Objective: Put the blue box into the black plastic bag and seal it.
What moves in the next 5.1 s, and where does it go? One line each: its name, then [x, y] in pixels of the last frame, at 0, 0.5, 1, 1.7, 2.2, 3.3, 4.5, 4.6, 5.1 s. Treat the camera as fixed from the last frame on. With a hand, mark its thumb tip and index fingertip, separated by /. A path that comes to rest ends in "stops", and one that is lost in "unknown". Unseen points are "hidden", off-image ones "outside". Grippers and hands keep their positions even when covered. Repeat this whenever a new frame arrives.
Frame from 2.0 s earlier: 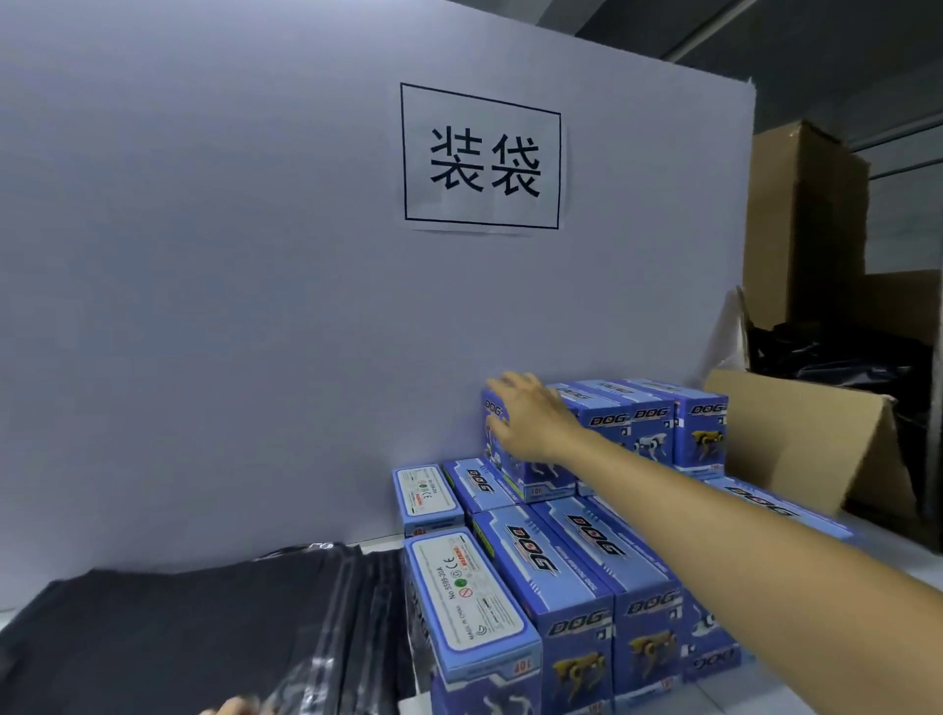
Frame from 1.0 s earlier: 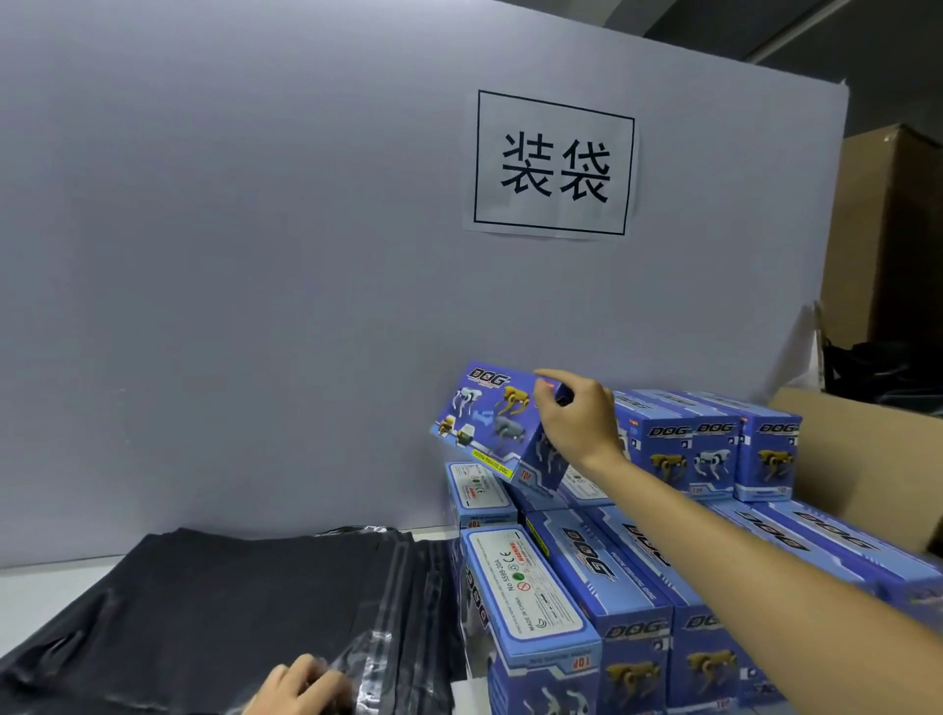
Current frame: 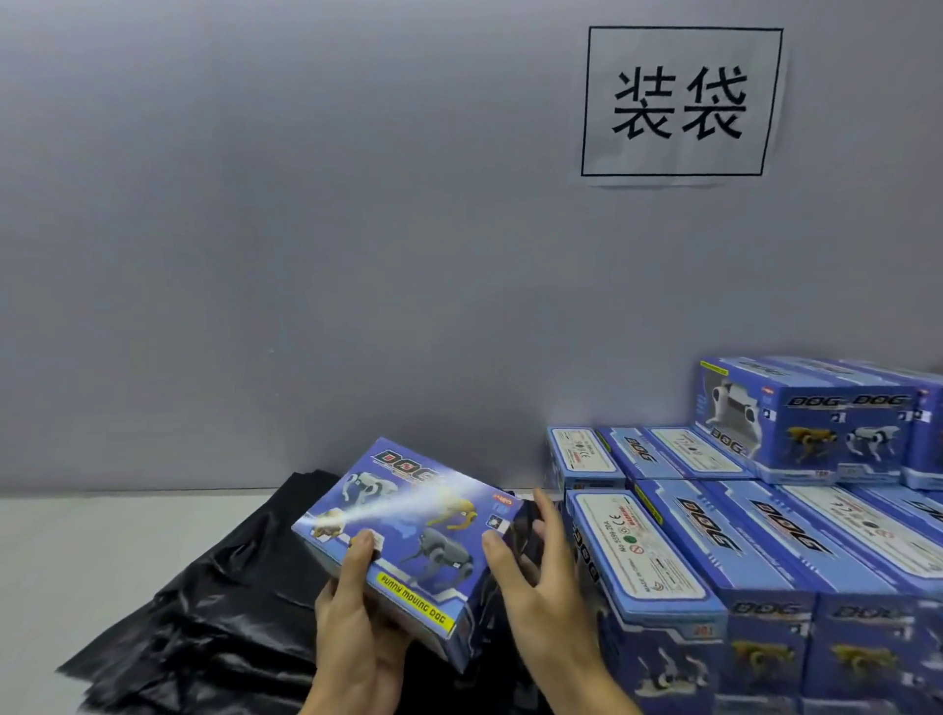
blue toy dog box: [415, 543] [463, 521] [455, 527] [452, 544] [416, 638] [444, 571] [445, 586] [445, 589] [453, 585]
black plastic mailing bag: [265, 590] [265, 590] [333, 566] [323, 567] [343, 533] [316, 541] [322, 527] [323, 527] [335, 534]
left hand: [379, 532]/[398, 521] [412, 596]/[430, 540] [378, 585]/[338, 621] [373, 582]/[370, 592] [312, 549]/[301, 585] [312, 622]/[350, 557] [329, 552]/[342, 523] [342, 555]/[355, 525] [371, 542]/[386, 537]
right hand: [479, 533]/[519, 484] [519, 519]/[523, 501] [516, 520]/[512, 509] [534, 526]/[491, 537] [497, 553]/[453, 587] [525, 531]/[518, 534] [498, 544]/[524, 548] [493, 548]/[524, 547] [484, 553]/[518, 541]

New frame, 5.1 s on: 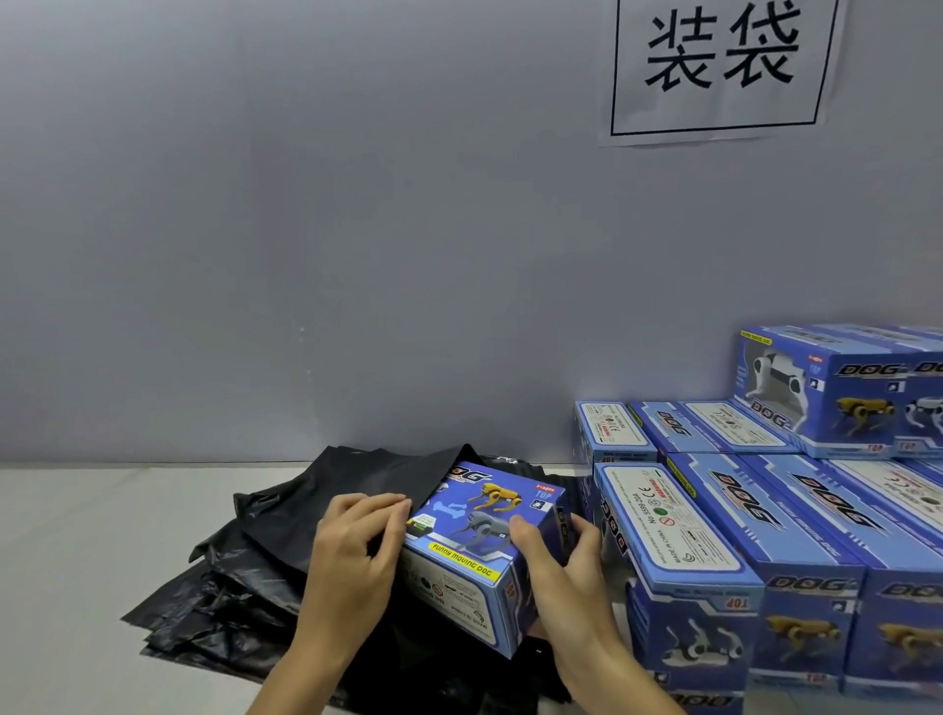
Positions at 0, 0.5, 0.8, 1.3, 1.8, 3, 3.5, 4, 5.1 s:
blue toy dog box: [479, 553] [485, 547] [481, 545] [514, 561] [500, 563] hidden hidden hidden hidden
black plastic mailing bag: [361, 498] [403, 481] [399, 472] [445, 487] [430, 481] [446, 507] [443, 515] [437, 520] [412, 560]
left hand: [399, 510]/[413, 505] [387, 502]/[342, 497] [362, 493]/[368, 483] [448, 516]/[454, 495] [424, 498]/[357, 507] [446, 571]/[439, 538] [411, 503]/[430, 526] [418, 506]/[409, 527] [390, 567]/[360, 609]
right hand: [510, 522]/[544, 512] [517, 523]/[554, 515] [510, 527]/[548, 516] [517, 523]/[572, 512] [499, 519]/[549, 505] [484, 554]/[486, 528] [473, 545]/[482, 521] [482, 570]/[470, 548] [491, 562]/[464, 574]

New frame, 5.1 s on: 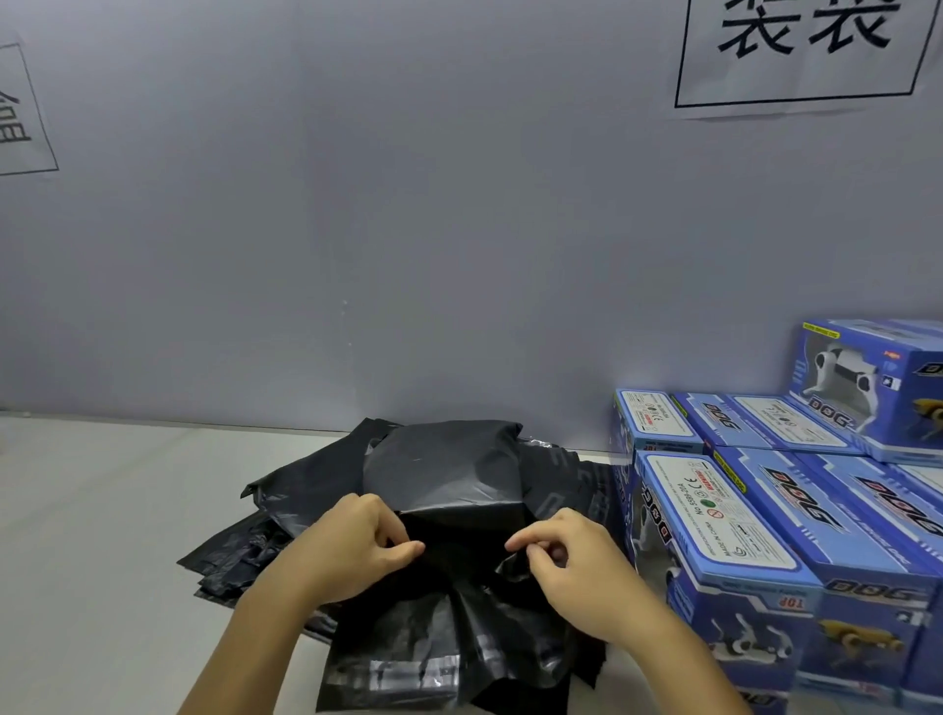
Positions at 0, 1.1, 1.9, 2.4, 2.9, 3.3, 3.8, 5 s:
black plastic mailing bag: [449, 531] [459, 506] [455, 496] [463, 506] [474, 504] [475, 504] [464, 506] [461, 490]
left hand: [427, 536]/[398, 573] [379, 520]/[400, 526] [364, 466]/[382, 473] [356, 454]/[373, 474] [377, 497]/[375, 525] [397, 472]/[403, 489] [383, 492]/[376, 522] [406, 479]/[432, 498]
right hand: [527, 540]/[500, 549] [559, 592]/[519, 541] [533, 524]/[547, 526] [543, 489]/[545, 505] [537, 498]/[529, 513] [546, 481]/[542, 479] [539, 500]/[541, 537] [506, 489]/[533, 481]

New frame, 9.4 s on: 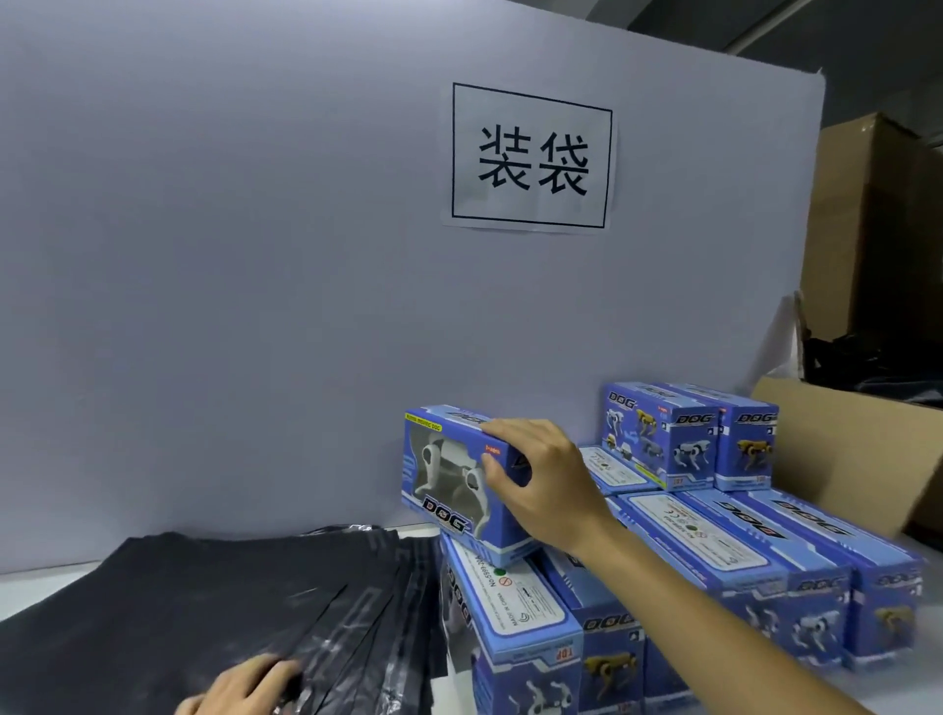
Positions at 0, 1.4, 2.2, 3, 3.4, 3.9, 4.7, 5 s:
blue toy dog box: hidden [307, 577] [321, 587] [311, 611] [280, 706] [294, 675] [310, 655] [322, 654]
black plastic mailing bag: [228, 619] [123, 649] [172, 647] [167, 645] [193, 590] [183, 596] [162, 603] [169, 600]

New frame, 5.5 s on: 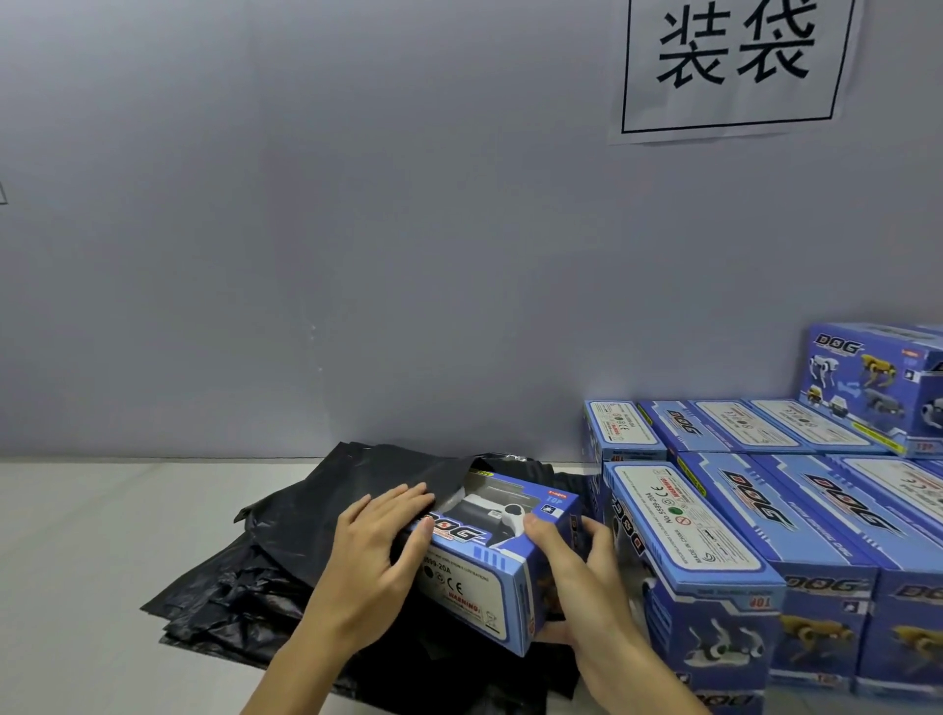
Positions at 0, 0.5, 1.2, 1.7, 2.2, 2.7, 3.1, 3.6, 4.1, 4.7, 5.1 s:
blue toy dog box: [494, 557] [500, 558] [516, 558] [480, 554] [480, 542] [449, 547] [453, 549] hidden hidden [442, 524] hidden
black plastic mailing bag: [361, 501] [389, 488] [424, 492] [429, 498] [443, 510] [432, 524] [434, 523] [436, 524] [436, 524] [445, 534] [437, 535]
left hand: [425, 520]/[435, 483] [416, 495]/[445, 492] [519, 578]/[494, 492] [448, 553]/[458, 515] [469, 551]/[450, 490] [422, 558]/[407, 519] [423, 545]/[428, 528] [462, 559]/[455, 569] [461, 570]/[465, 539] [402, 539]/[372, 462] [327, 569]/[348, 526]
right hand: [524, 517]/[557, 512] [525, 517]/[562, 511] [507, 525]/[563, 512] [516, 548]/[524, 522] [478, 617]/[459, 594] [452, 632]/[465, 626] [449, 636]/[445, 630] [465, 610]/[450, 619] [456, 619]/[451, 636] [511, 560]/[498, 525] [537, 548]/[539, 526]

